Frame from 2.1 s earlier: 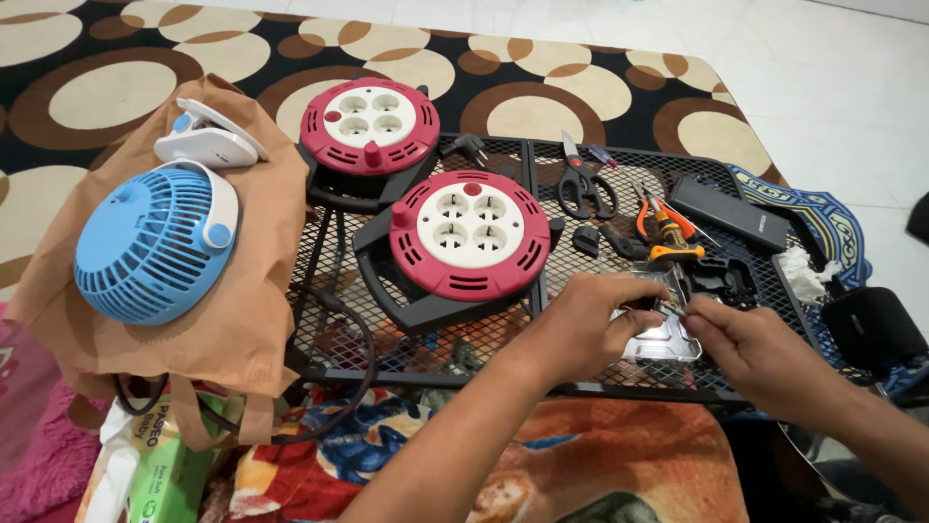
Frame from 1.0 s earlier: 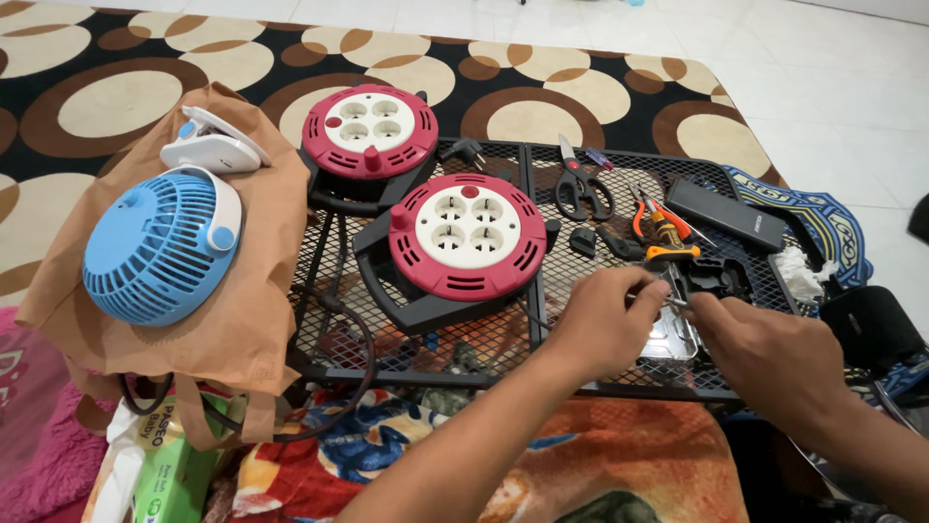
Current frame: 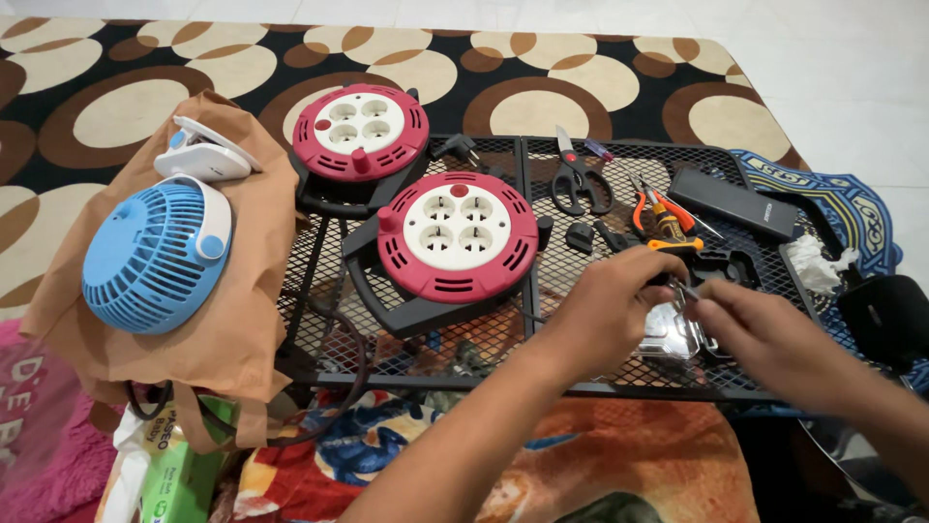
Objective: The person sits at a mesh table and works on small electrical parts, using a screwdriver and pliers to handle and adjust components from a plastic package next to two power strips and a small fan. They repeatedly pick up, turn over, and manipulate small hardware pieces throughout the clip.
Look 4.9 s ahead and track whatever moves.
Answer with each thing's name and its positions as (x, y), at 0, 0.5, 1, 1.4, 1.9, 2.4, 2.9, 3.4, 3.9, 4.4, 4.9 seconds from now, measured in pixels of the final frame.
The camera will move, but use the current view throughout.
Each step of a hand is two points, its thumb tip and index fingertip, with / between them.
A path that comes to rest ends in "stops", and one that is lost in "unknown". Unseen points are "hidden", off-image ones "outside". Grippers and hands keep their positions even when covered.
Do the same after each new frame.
slim silver screwdriver: (690, 293) (689, 292) (733, 276) (716, 316) (706, 315) (703, 312) (695, 310) (684, 323) (674, 314) (674, 305) (683, 301)
small black plug insert with metal pins: (660, 283) (650, 284) (633, 275) (629, 289) (635, 291) (631, 294) (628, 294) (622, 290) (619, 289) (625, 282) (625, 281)
left hand: (667, 293)/(678, 270) (661, 295)/(670, 273) (658, 270)/(661, 263) (654, 275)/(654, 279) (661, 282)/(663, 281) (660, 287)/(657, 286) (653, 281)/(652, 281) (644, 291)/(643, 271) (639, 297)/(643, 271) (637, 287)/(638, 270) (641, 282)/(641, 267)
right hand: (698, 307)/(699, 326) (710, 318)/(710, 298) (745, 293)/(739, 296) (735, 336)/(720, 323) (721, 331)/(709, 324) (718, 325)/(722, 331) (696, 325)/(704, 311) (696, 318)/(693, 345) (679, 320)/(676, 333) (676, 317)/(695, 311) (691, 315)/(699, 316)

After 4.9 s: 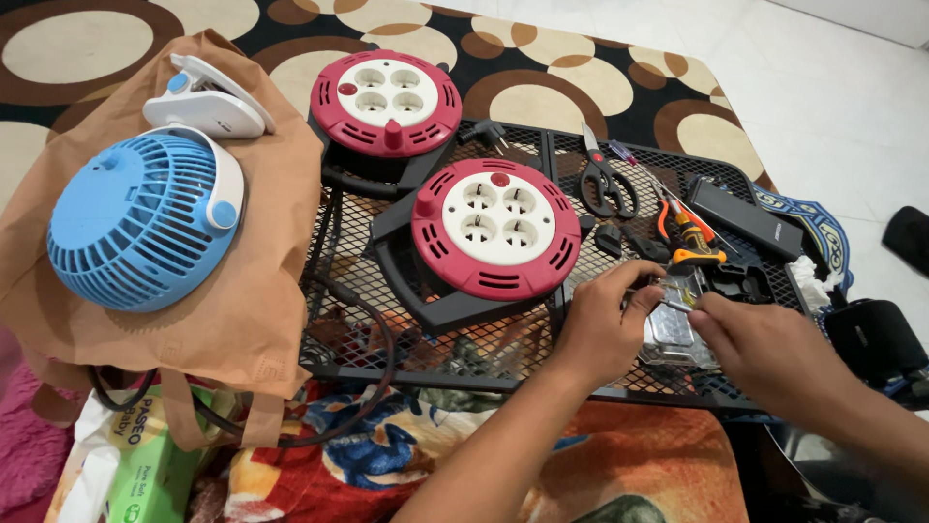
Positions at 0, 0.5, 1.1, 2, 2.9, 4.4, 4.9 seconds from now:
slim silver screwdriver: (685, 309) (683, 327) (671, 322) (668, 325) (666, 322) (670, 327) (678, 325)
small black plug insert with metal pins: (642, 286) (638, 294) (628, 293) (625, 296) stops
left hand: (659, 289)/(658, 273) (659, 300)/(656, 279) (647, 294)/(641, 281) (650, 295)/(641, 284) (647, 290)/(639, 286) (651, 295)/(642, 281) (659, 300)/(646, 288)
right hand: (694, 324)/(699, 324) (691, 332)/(682, 352) (681, 336)/(694, 326) (677, 335)/(666, 335) (672, 335)/(678, 318) (676, 334)/(667, 337) (687, 339)/(691, 321)

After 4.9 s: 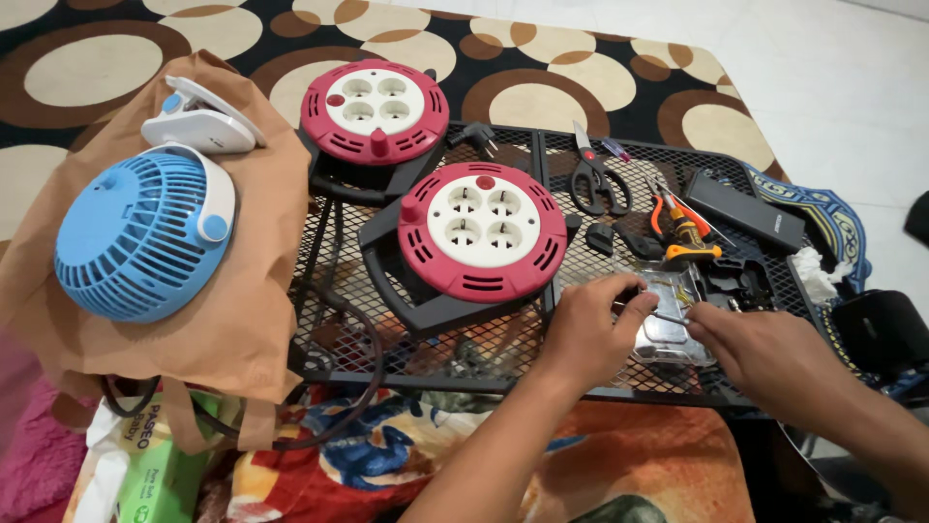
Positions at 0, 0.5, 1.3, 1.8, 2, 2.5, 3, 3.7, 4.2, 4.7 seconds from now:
slim silver screwdriver: (679, 321) (702, 315) (695, 314) (676, 317) (662, 320) (657, 321) (674, 321) (682, 315) (679, 314) (674, 317)
small black plug insert with metal pins: (627, 299) (646, 292) (645, 291) (629, 295) (621, 298) (618, 298) (631, 296) (636, 294) (633, 289) (628, 290)
left hand: (655, 297)/(643, 285) (674, 295)/(666, 279) (670, 291)/(666, 278) (653, 295)/(645, 281) (647, 299)/(639, 287) (644, 299)/(637, 289) (656, 294)/(648, 291) (662, 292)/(655, 280) (659, 288)/(646, 286) (654, 290)/(643, 288)
right hand: (688, 336)/(693, 317) (710, 329)/(725, 325) (704, 328)/(692, 313) (682, 331)/(672, 316) (672, 332)/(666, 325) (669, 334)/(672, 327) (704, 348)/(694, 326) (686, 326)/(671, 310) (686, 332)/(682, 304) (691, 336)/(688, 312)

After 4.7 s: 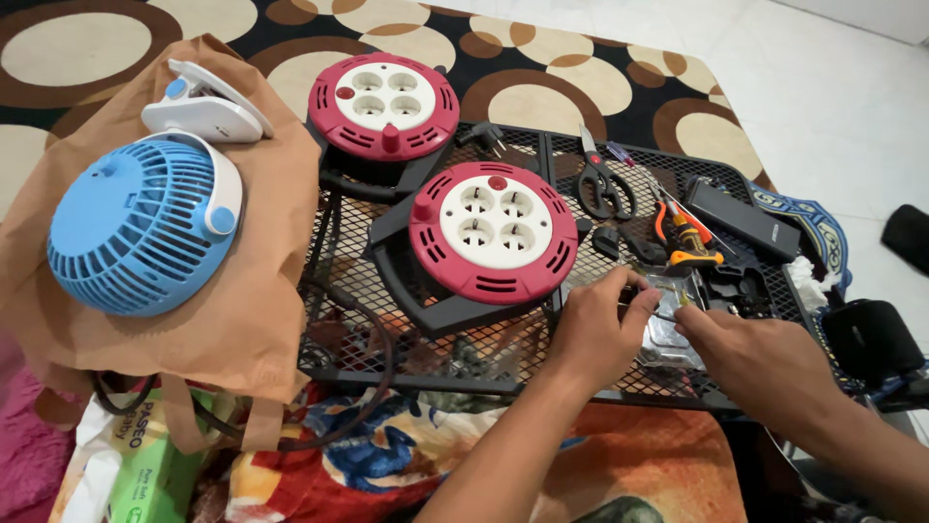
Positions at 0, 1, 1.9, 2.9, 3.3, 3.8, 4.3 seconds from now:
slim silver screwdriver: (672, 321) (654, 333) (671, 318) hidden hidden hidden hidden
small black plug insert with metal pins: (630, 293) (619, 296) (625, 291) (650, 292) (656, 299) stops
right hand: (689, 341)/(686, 317) (666, 333)/(661, 362) (685, 335)/(695, 322) (670, 306)/(681, 287) (677, 317)/(675, 298) (666, 318)/(669, 308) (668, 313)/(668, 309)

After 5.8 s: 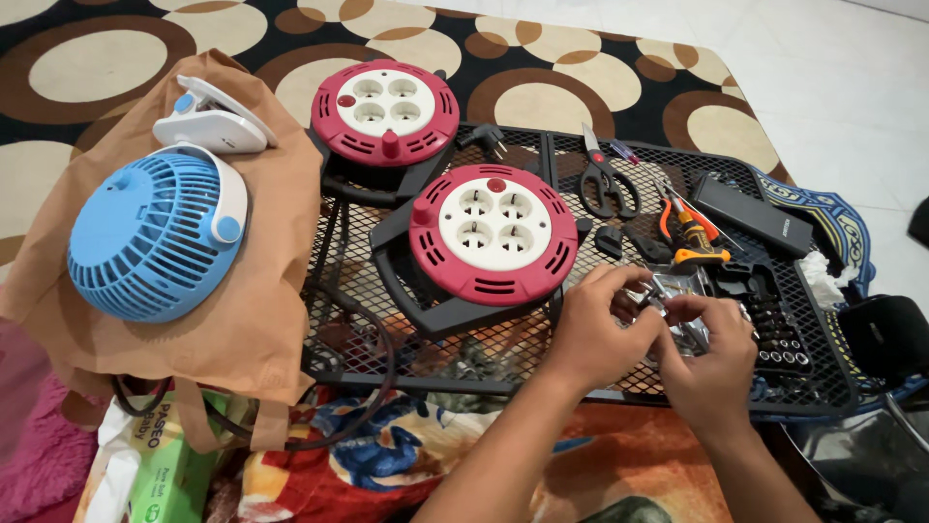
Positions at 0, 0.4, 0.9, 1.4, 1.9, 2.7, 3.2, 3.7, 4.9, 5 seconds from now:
small black plug insert with metal pins: (647, 301) (654, 291) (671, 279) (683, 289) (684, 285) (683, 286) (679, 289) (676, 295) (670, 294) (669, 293)
left hand: (653, 307)/(649, 277) (653, 299)/(662, 265) (652, 287)/(683, 245) (661, 294)/(673, 217) (665, 314)/(649, 260) (666, 296)/(662, 290) (669, 307)/(659, 303) (663, 320)/(655, 311) (665, 291)/(677, 288) (663, 290)/(667, 291)
right hand: (657, 323)/(675, 306) (653, 317)/(676, 297) (676, 302)/(681, 272) (694, 300)/(689, 275) (694, 298)/(700, 269) (685, 301)/(696, 280) (677, 306)/(695, 295) (672, 306)/(690, 300) (668, 315)/(684, 296) (667, 315)/(688, 302)

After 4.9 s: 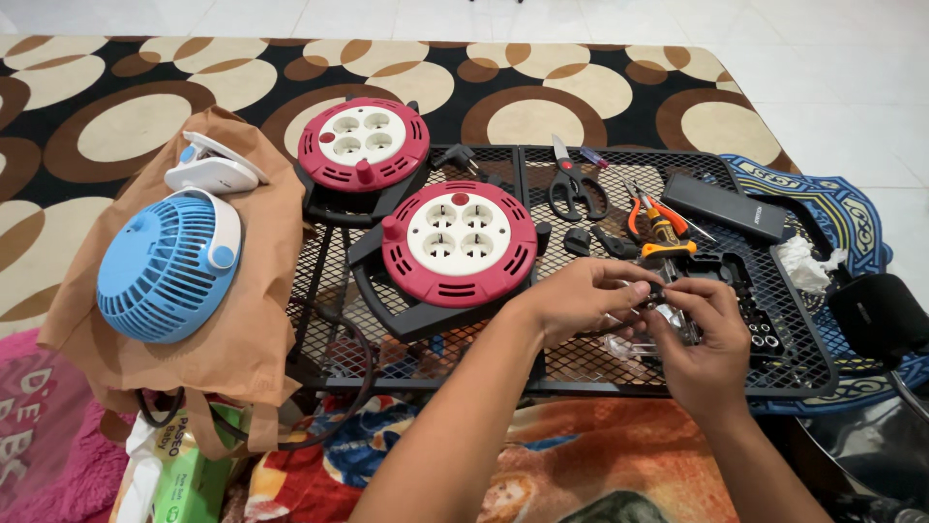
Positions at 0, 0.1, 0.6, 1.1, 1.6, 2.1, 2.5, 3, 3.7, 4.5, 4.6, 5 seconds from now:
slim silver screwdriver: hidden hidden (644, 296) (699, 262) (692, 305) (688, 308) (690, 308) (673, 315) (675, 320) (693, 296) stops
small black plug insert with metal pins: (652, 292) (650, 290) (615, 268) (613, 271) (617, 274) (614, 284) (613, 283) (607, 291) (616, 298) (636, 289) stops
left hand: (645, 289)/(660, 286) (644, 289)/(651, 289) (628, 263)/(637, 260) (629, 260)/(637, 269) (632, 259)/(636, 273) (641, 274)/(641, 277) (639, 270)/(637, 277) (630, 276)/(626, 270) (630, 294)/(634, 275) (656, 287)/(659, 269) stops
right hand: (651, 312)/(664, 292) (650, 312)/(668, 298) (648, 312)/(663, 305) (710, 280)/(704, 276) (713, 315)/(702, 310) (704, 314)/(704, 311) (702, 316)/(703, 314) (688, 318)/(682, 336) (682, 331)/(686, 338) (698, 303)/(695, 318) (705, 305)/(701, 306) (703, 303)/(704, 314)

